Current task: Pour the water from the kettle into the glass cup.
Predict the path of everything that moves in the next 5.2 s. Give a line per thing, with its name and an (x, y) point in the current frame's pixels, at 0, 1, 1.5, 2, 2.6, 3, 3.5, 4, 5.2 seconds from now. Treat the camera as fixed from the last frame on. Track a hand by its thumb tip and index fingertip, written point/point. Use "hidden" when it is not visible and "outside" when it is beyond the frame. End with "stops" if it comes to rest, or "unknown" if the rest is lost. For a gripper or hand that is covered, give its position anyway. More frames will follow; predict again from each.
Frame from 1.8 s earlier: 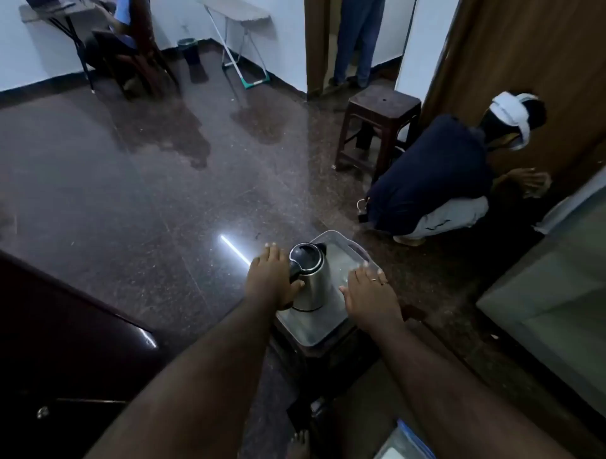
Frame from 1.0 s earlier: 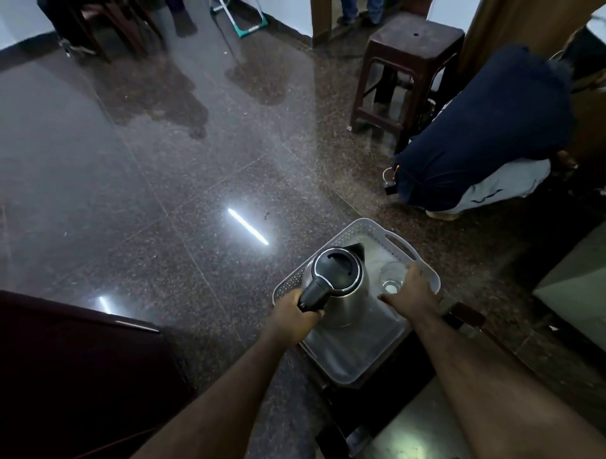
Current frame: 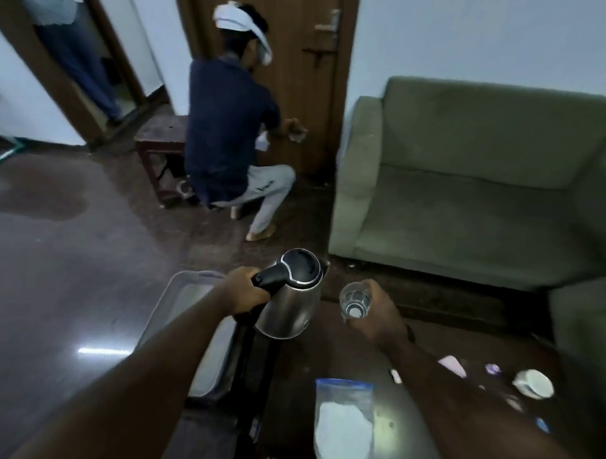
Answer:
steel electric kettle: (292, 293) (380, 326) (372, 325) (369, 315) (361, 312) (355, 310) (352, 312) (341, 318) (317, 310)
clear glass cup: (355, 301) (435, 336) (425, 334) (420, 331) (416, 330) (412, 333) (405, 332) (400, 329) (359, 330)
left hand: (263, 297)/(261, 294) (379, 309)/(379, 303) (376, 308)/(374, 299) (374, 298)/(371, 292) (369, 292)/(363, 287) (361, 291)/(361, 285) (360, 296)/(360, 286) (346, 301)/(342, 294) (315, 324)/(311, 324)
right hand: (345, 323)/(358, 289) (415, 351)/(431, 327) (405, 335)/(416, 328) (405, 341)/(416, 323) (400, 346)/(414, 317) (398, 351)/(410, 324) (389, 348)/(402, 326) (380, 342)/(397, 326) (345, 350)/(362, 323)

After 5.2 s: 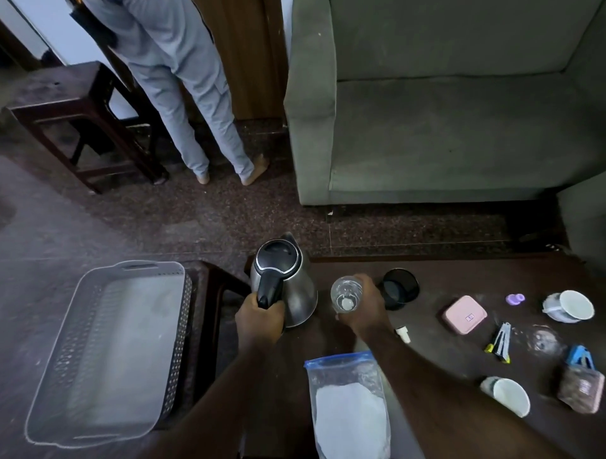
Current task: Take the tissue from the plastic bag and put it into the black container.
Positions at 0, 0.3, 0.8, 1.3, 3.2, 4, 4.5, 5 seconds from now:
steel electric kettle: (283, 281) (287, 283) (292, 284) (294, 289) stops
clear zip bag with blue seal: (347, 405) (347, 405) (347, 405) (347, 405) (367, 369) (354, 369) (352, 370) (359, 370)
white tissue: (351, 420) (351, 420) (351, 420) (351, 420) (358, 366) (431, 354) (447, 344) (436, 343)
left hand: (281, 303)/(276, 305) (286, 310)/(279, 311) (296, 314)/(289, 312) (304, 349)/(286, 344) (332, 362)/(339, 347) (317, 363)/(319, 362) (369, 383)/(377, 352) (387, 356)/(376, 350)
right hand: (333, 322)/(349, 282) (333, 317)/(348, 282) (338, 316)/(352, 284) (350, 343)/(367, 318) (371, 361)/(368, 357) (447, 364)/(439, 350) (462, 352)/(456, 338) (452, 351)/(442, 331)

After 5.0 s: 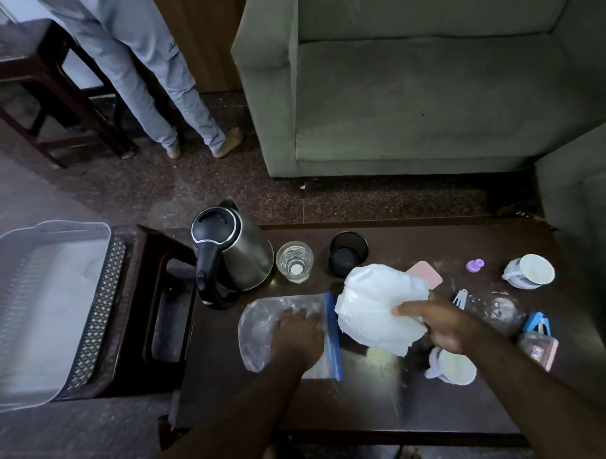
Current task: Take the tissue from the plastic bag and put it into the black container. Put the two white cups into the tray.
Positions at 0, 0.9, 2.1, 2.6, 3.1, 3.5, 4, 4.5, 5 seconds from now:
clear zip bag with blue seal: (290, 335) (307, 338) stops
white tissue: (381, 309) (357, 267) (348, 249) stops
white cup: (453, 367) (453, 367) (453, 367) (453, 367) (453, 367) (453, 367) (467, 375) (471, 364) (438, 231)
white cup: (529, 272) (529, 272) (529, 272) (529, 272) (529, 272) (529, 272) (534, 273) (529, 271) (507, 219)
left hand: (325, 322)/(320, 317) (330, 253)/(339, 266) (334, 255)/(336, 254) (333, 250)/(321, 212) (400, 267)/(392, 213) (477, 305)/(479, 261) (438, 379)/(459, 357) (446, 369)/(469, 344) (429, 256)/(427, 220)
right hand: (390, 314)/(383, 294) (392, 252)/(374, 250) (348, 249)/(349, 239) (334, 252)/(346, 217) (398, 269)/(421, 224) (532, 290)/(559, 257) (535, 287)/(570, 268) (518, 282)/(535, 272) (504, 249)/(515, 213)

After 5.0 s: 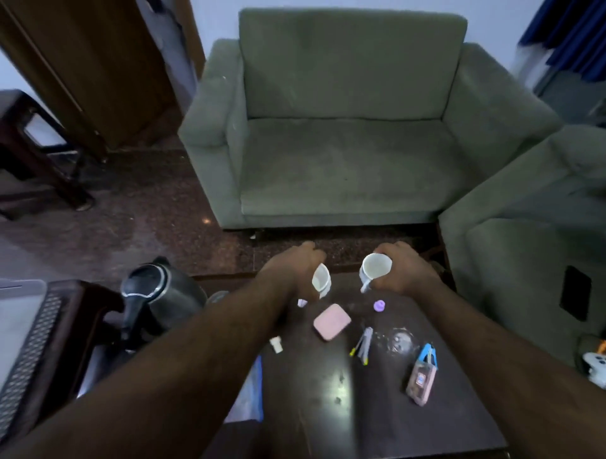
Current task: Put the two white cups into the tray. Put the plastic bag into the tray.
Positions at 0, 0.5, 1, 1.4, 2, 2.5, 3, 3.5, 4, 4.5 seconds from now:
clear zip bag with blue seal: (246, 397) (246, 397) (246, 397) (246, 397) (246, 397) (246, 397) (246, 397) (246, 397) (231, 360) (162, 311)
white cup: (319, 280) (80, 242) outside outside outside outside stops
white cup: (375, 269) (118, 238) outside outside outside outside outside stops
left hand: (312, 300)/(312, 271) (41, 264)/(44, 230) outside outside outside outside (143, 334)/(126, 280) (207, 360)/(216, 338) (232, 347)/(230, 346) (132, 305)/(125, 264)
right hand: (363, 293)/(376, 264) (83, 268)/(114, 234) outside outside outside (17, 341)/(33, 276) (187, 321)/(205, 275) (229, 433)/(224, 411) (240, 402)/(277, 382) (213, 306)/(235, 278)

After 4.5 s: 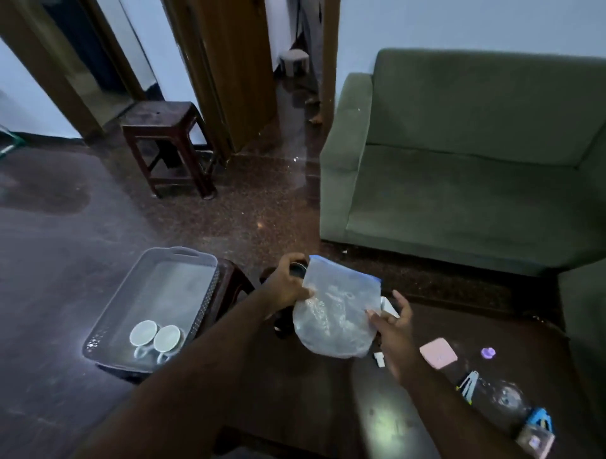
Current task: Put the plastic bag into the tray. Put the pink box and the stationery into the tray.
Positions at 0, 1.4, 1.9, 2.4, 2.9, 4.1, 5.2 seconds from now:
clear zip bag with blue seal: (337, 308) (188, 285) (201, 295) (195, 290) hidden hidden hidden
pink box with label: (536, 440) hidden hidden hidden hidden hidden (513, 424)
left hand: (314, 297)/(307, 263) (173, 296)/(161, 289) (192, 313)/(196, 297) (184, 299)/(188, 288) (240, 184)/(217, 143) (471, 362)/(484, 324) (438, 377)/(450, 344)
right hand: (368, 314)/(384, 295) (188, 265)/(189, 259) (203, 289)/(190, 280) (197, 269)/(181, 253) (258, 185)/(271, 143) (544, 415)/(577, 396) (490, 419)/(536, 423)

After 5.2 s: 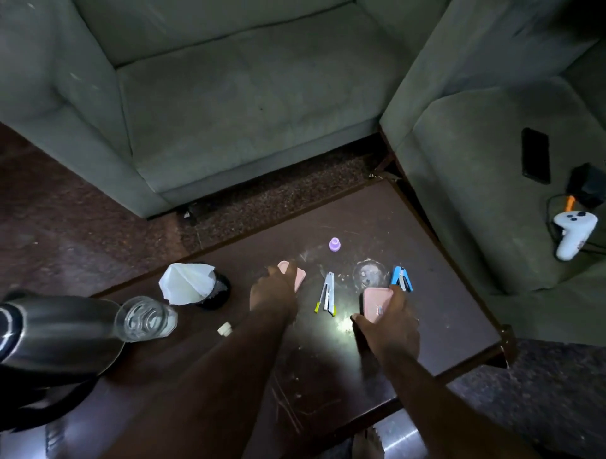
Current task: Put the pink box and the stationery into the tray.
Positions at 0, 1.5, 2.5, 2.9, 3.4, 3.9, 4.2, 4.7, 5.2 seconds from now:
flat pink box: (292, 274) outside outside outside outside hidden hidden hidden hidden
pink box with label: (377, 303) outside outside outside outside hidden hidden hidden hidden
white and yellow stapler: (327, 293) (327, 293) (327, 293) (327, 293) (327, 293) (327, 293) (327, 293) (340, 284) (414, 270)
left hand: (290, 310)/(290, 263) outside outside outside outside (209, 332)/(203, 313) (247, 334)/(235, 319) (240, 329)/(231, 317) (331, 249)/(320, 242)
right hand: (353, 317)/(393, 289) outside outside outside (92, 232)/(92, 119) (304, 317)/(331, 277) (310, 302)/(341, 304) (333, 294)/(340, 291) (393, 273)/(418, 277)

